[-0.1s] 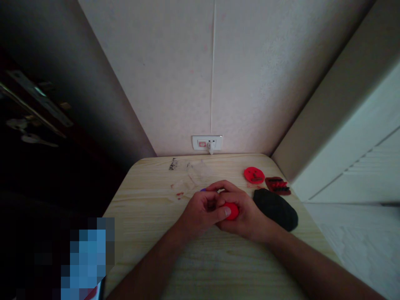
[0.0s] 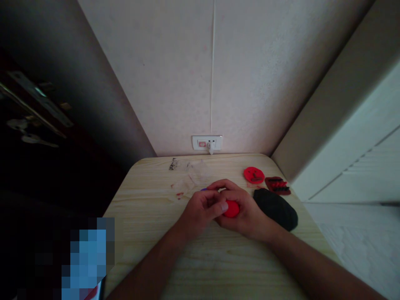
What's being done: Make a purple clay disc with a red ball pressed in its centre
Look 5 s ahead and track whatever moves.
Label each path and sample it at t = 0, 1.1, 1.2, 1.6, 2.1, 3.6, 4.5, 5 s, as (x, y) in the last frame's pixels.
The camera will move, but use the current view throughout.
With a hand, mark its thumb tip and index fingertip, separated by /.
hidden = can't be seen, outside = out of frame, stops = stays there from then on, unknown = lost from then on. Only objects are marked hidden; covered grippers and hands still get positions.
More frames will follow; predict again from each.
small red clay disc: (231, 208) (234, 202) (235, 201) (240, 197) (229, 206) stops
left hand: (229, 204)/(223, 211) (218, 192)/(224, 199) (218, 192)/(223, 199) (221, 194)/(226, 201) (230, 207)/(229, 206) (232, 212)/(228, 211) (230, 205)/(229, 203) (231, 207)/(229, 205)
right hand: (215, 218)/(219, 215) (215, 206)/(226, 209) (217, 203)/(228, 206) (222, 195)/(232, 201) (214, 216)/(212, 203) (214, 225)/(215, 215) (214, 217)/(207, 205) (211, 218)/(213, 204)

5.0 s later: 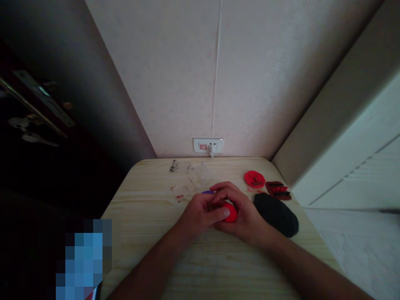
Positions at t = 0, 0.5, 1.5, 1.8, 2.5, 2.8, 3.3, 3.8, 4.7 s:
small red clay disc: (229, 212) (230, 212) (226, 202) (228, 211) (232, 213) (231, 212) (232, 211) (230, 214) (221, 198)
left hand: (232, 211)/(230, 209) (232, 212)/(229, 213) (226, 200)/(227, 197) (229, 208)/(229, 207) (232, 212)/(231, 214) (232, 212)/(232, 212) (234, 215)/(230, 217) (234, 219)/(229, 220) (225, 197)/(225, 195)
right hand: (212, 222)/(214, 207) (211, 224)/(214, 215) (215, 212)/(216, 198) (215, 218)/(219, 206) (211, 225)/(214, 217) (212, 225)/(219, 217) (213, 219)/(221, 215) (216, 226)/(223, 221) (220, 206)/(214, 191)

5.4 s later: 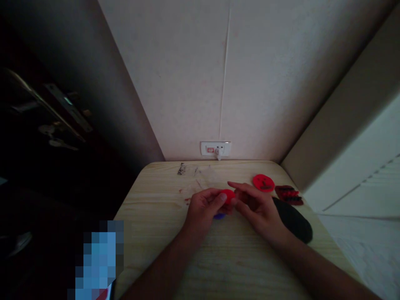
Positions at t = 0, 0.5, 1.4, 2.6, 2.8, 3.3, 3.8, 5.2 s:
small red clay disc: (227, 197) (235, 213) (231, 197) (240, 213) stops
left hand: (230, 194)/(230, 196) (243, 215)/(239, 214) (233, 198)/(231, 193) (239, 212)/(225, 182) (239, 212)/(226, 183) (239, 215)/(228, 185) (240, 219)/(229, 186) (239, 214)/(229, 187)
right hand: (231, 202)/(227, 186) (223, 223)/(223, 212) (233, 195)/(231, 192) (223, 223)/(219, 206) (223, 223)/(225, 216) (225, 226)/(225, 217) (223, 227)/(228, 223) (221, 218)/(230, 218)

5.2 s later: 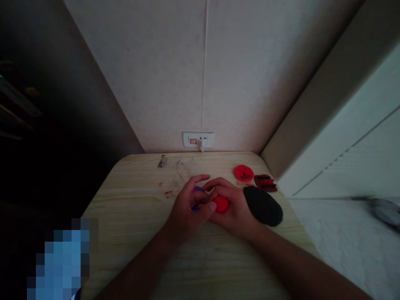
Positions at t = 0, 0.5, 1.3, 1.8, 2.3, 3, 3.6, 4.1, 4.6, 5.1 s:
small red clay disc: (221, 204) (217, 209) (205, 200) (209, 196) (217, 208) (221, 203) (222, 201) (222, 201) (213, 192) (210, 189)
left hand: (218, 204)/(209, 178) (218, 209)/(211, 179) (204, 192)/(200, 175) (209, 192)/(203, 177) (219, 208)/(211, 180) (190, 183)/(192, 174) (190, 181)/(191, 173) (190, 182)/(191, 173) (213, 191)/(205, 185) (210, 188)/(209, 185)
right hand: (200, 209)/(209, 208) (200, 222)/(202, 213) (204, 209)/(200, 193) (203, 209)/(207, 190) (199, 220)/(202, 212) (199, 213)/(208, 212) (199, 209)/(211, 209) (200, 207)/(211, 209) (207, 207)/(204, 186) (206, 201)/(208, 182)

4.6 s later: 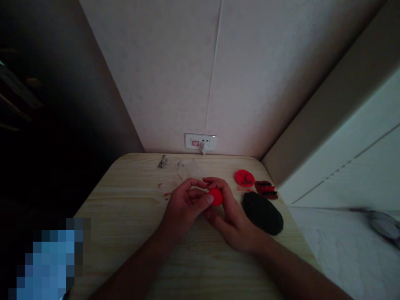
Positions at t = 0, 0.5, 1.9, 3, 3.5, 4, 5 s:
left hand: (215, 195)/(207, 188) (213, 192)/(211, 188) (214, 196)/(211, 188) (214, 195)/(214, 191) (213, 194)/(214, 192) (213, 190)/(211, 186) (212, 190)/(211, 187)
right hand: (208, 212)/(206, 189) (208, 205)/(211, 186) (213, 196)/(213, 187) (212, 195)/(212, 189) (211, 196)/(213, 192) (214, 194)/(213, 186) (213, 194)/(212, 180)

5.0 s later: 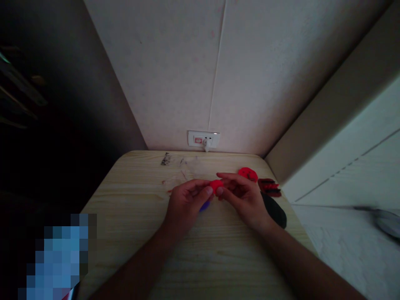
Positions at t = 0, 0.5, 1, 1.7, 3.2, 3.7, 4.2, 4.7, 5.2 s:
small red clay disc: (216, 187) (222, 184) (218, 192) (217, 190) (217, 193) (212, 190) (206, 198) stops
left hand: (216, 187)/(214, 184) (205, 182)/(207, 181) (223, 202)/(219, 184) (219, 191)/(222, 189) (213, 185)/(217, 184) (192, 178)/(193, 178) (196, 193)/(199, 187) (195, 191)/(199, 188) (193, 196)/(195, 191)
right hand: (217, 192)/(216, 178) (223, 193)/(219, 181) (223, 195)/(214, 190) (214, 203)/(213, 180) (215, 203)/(215, 184) (210, 197)/(210, 183) (202, 206)/(207, 194) (206, 207)/(205, 198) (208, 204)/(204, 194)

